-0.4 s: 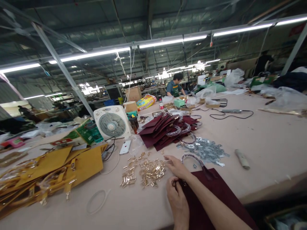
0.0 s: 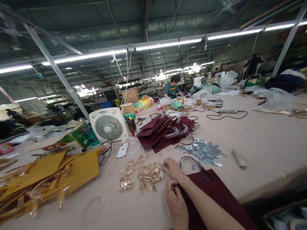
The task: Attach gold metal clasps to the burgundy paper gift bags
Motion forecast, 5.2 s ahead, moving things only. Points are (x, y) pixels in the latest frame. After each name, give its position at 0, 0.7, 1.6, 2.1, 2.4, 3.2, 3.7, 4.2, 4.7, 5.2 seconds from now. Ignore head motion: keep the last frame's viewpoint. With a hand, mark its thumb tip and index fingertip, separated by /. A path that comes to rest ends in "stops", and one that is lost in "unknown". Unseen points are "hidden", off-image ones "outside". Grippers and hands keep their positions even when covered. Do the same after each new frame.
burgundy gift bag: (211, 204) (210, 216) (219, 224) (219, 224) (219, 224) (219, 224) (220, 215) (217, 214) (216, 213) (217, 211)
gold metal clasp: hidden (165, 187) (203, 178) (204, 177) (204, 178) hidden hidden (216, 172) hidden hidden
left hand: (176, 186)/(179, 186) (171, 180)/(160, 176) (202, 183)/(202, 180) (202, 184)/(200, 177) (202, 185)/(203, 177) (201, 185)/(201, 180) (191, 175)/(191, 168) (203, 172)/(207, 169) (210, 168)/(208, 168) (213, 163)/(216, 168)
right hand: (164, 169)/(163, 167) (201, 175)/(199, 175) (205, 180)/(202, 175) (205, 182)/(203, 175) (205, 181)/(201, 176) (205, 182)/(199, 178) (224, 170)/(220, 167) (220, 172)/(214, 170) (221, 173)/(216, 170) (216, 181)/(212, 179)

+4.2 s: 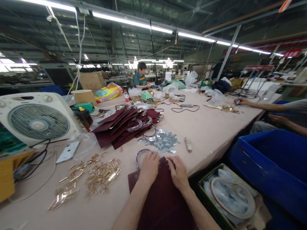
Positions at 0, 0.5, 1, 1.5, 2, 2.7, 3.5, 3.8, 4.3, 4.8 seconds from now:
left hand: (157, 162)/(161, 159) (162, 159)/(161, 159) (164, 154)/(167, 157) (155, 160)/(157, 156) (165, 171)/(154, 162) (164, 170)/(153, 165) (164, 169)/(154, 165) (164, 169)/(154, 165) (163, 169)/(154, 165) (158, 167)/(154, 166)
right hand: (170, 161)/(166, 159) (170, 161)/(167, 159) (166, 170)/(163, 169) (166, 160)/(165, 160) (165, 162)/(164, 161) (164, 163)/(164, 163) (163, 164)/(162, 164) (163, 165)/(163, 164) (162, 164)/(162, 164) (160, 164)/(162, 165)

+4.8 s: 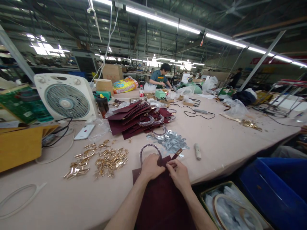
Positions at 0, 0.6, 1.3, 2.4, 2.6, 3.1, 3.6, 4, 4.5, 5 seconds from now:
left hand: (164, 167)/(160, 164) (167, 161)/(160, 163) (165, 161)/(161, 162) (168, 165)/(167, 163) stops
right hand: (167, 164)/(168, 165) (169, 163)/(172, 154) (166, 164)/(167, 162) (168, 170)/(168, 164) (167, 169)/(168, 162) (168, 167)/(170, 158) (168, 169)/(169, 159) (168, 169)/(168, 160) (168, 169)/(168, 160) (168, 169)/(168, 163)

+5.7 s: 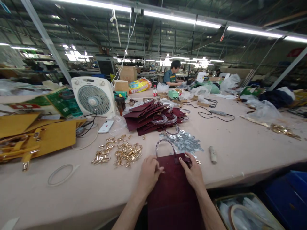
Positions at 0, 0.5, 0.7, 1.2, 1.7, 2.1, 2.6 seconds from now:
burgundy gift bag: (173, 195) (172, 184) (170, 180) (170, 177) (170, 187) (170, 187) (168, 183)
left hand: (162, 168)/(159, 169) (148, 158)/(148, 158) (148, 158)/(148, 156) (143, 160)/(146, 157) (142, 160)/(146, 157) (143, 161)/(147, 160) (144, 165)/(148, 165)
right hand: (182, 160)/(185, 153) (195, 158)/(200, 151) (200, 154)/(203, 149) (176, 143)/(172, 140) (173, 142)/(172, 141) (174, 142)/(172, 141) (169, 138)/(169, 135)

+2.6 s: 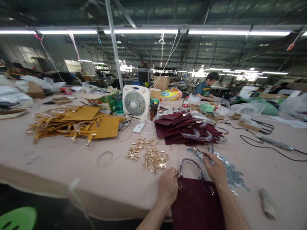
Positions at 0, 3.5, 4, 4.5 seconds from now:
burgundy gift bag: (199, 210) hidden hidden (195, 196)
right hand: (203, 157)/(202, 153) (131, 161)/(131, 161) (137, 148)/(138, 150) (153, 159)/(153, 159)

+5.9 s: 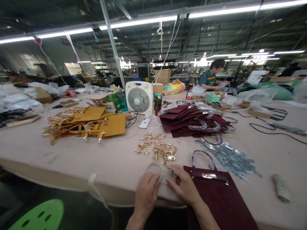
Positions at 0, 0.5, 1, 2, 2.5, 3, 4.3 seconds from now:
thin roll of clear tape: (154, 172) (156, 173) (155, 172) hidden hidden (142, 168) (142, 168)
small gold clasp fitting: hidden hidden hidden (177, 169) (177, 169) hidden (195, 166)
left hand: (158, 181)/(161, 177) (160, 183)/(163, 180) (160, 179)/(165, 168) (163, 171)/(164, 173) (153, 168)/(155, 157) (183, 171)/(188, 172) (194, 163)/(192, 163)
right hand: (169, 180)/(167, 168) (167, 178)/(164, 176) (169, 177)/(165, 174) (172, 177)/(169, 178) (195, 168)/(193, 166) (207, 170)/(206, 166) (197, 169)/(195, 168)

